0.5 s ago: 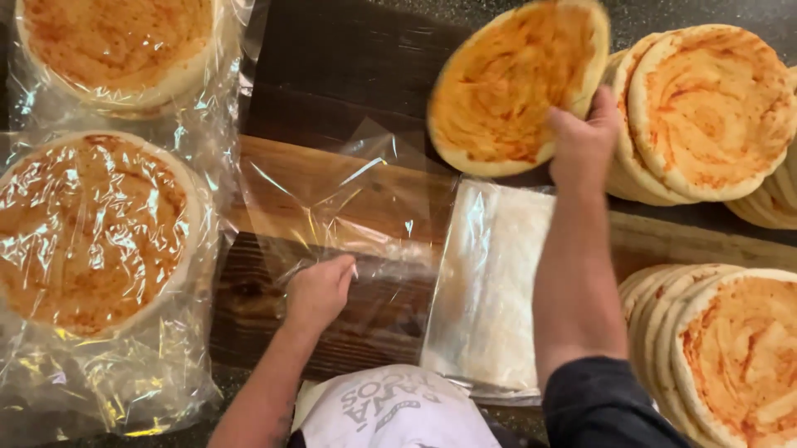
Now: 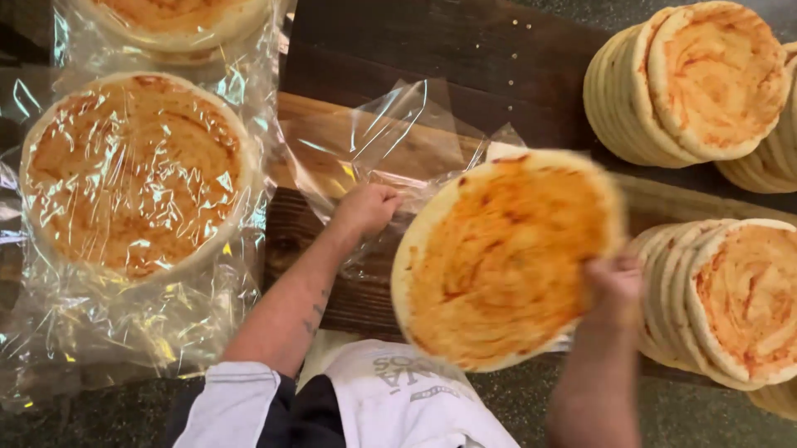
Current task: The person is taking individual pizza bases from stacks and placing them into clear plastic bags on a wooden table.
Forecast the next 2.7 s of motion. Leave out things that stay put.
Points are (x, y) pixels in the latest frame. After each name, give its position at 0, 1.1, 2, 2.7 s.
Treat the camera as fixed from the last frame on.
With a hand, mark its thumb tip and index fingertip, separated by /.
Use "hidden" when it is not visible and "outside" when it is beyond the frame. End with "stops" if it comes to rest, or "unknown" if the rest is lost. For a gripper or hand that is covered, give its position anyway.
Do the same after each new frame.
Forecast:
sauced pizza base: (504, 259) (443, 258) outside (100, 156)
clear plastic bag: (380, 162) (440, 234) outside (106, 197)
left hand: (402, 200)/(396, 213) (358, 330)/(355, 329) outside (25, 235)/outside
right hand: (617, 256)/(630, 245) (510, 341)/(527, 341) (478, 241)/(452, 226) (295, 187)/(294, 159)

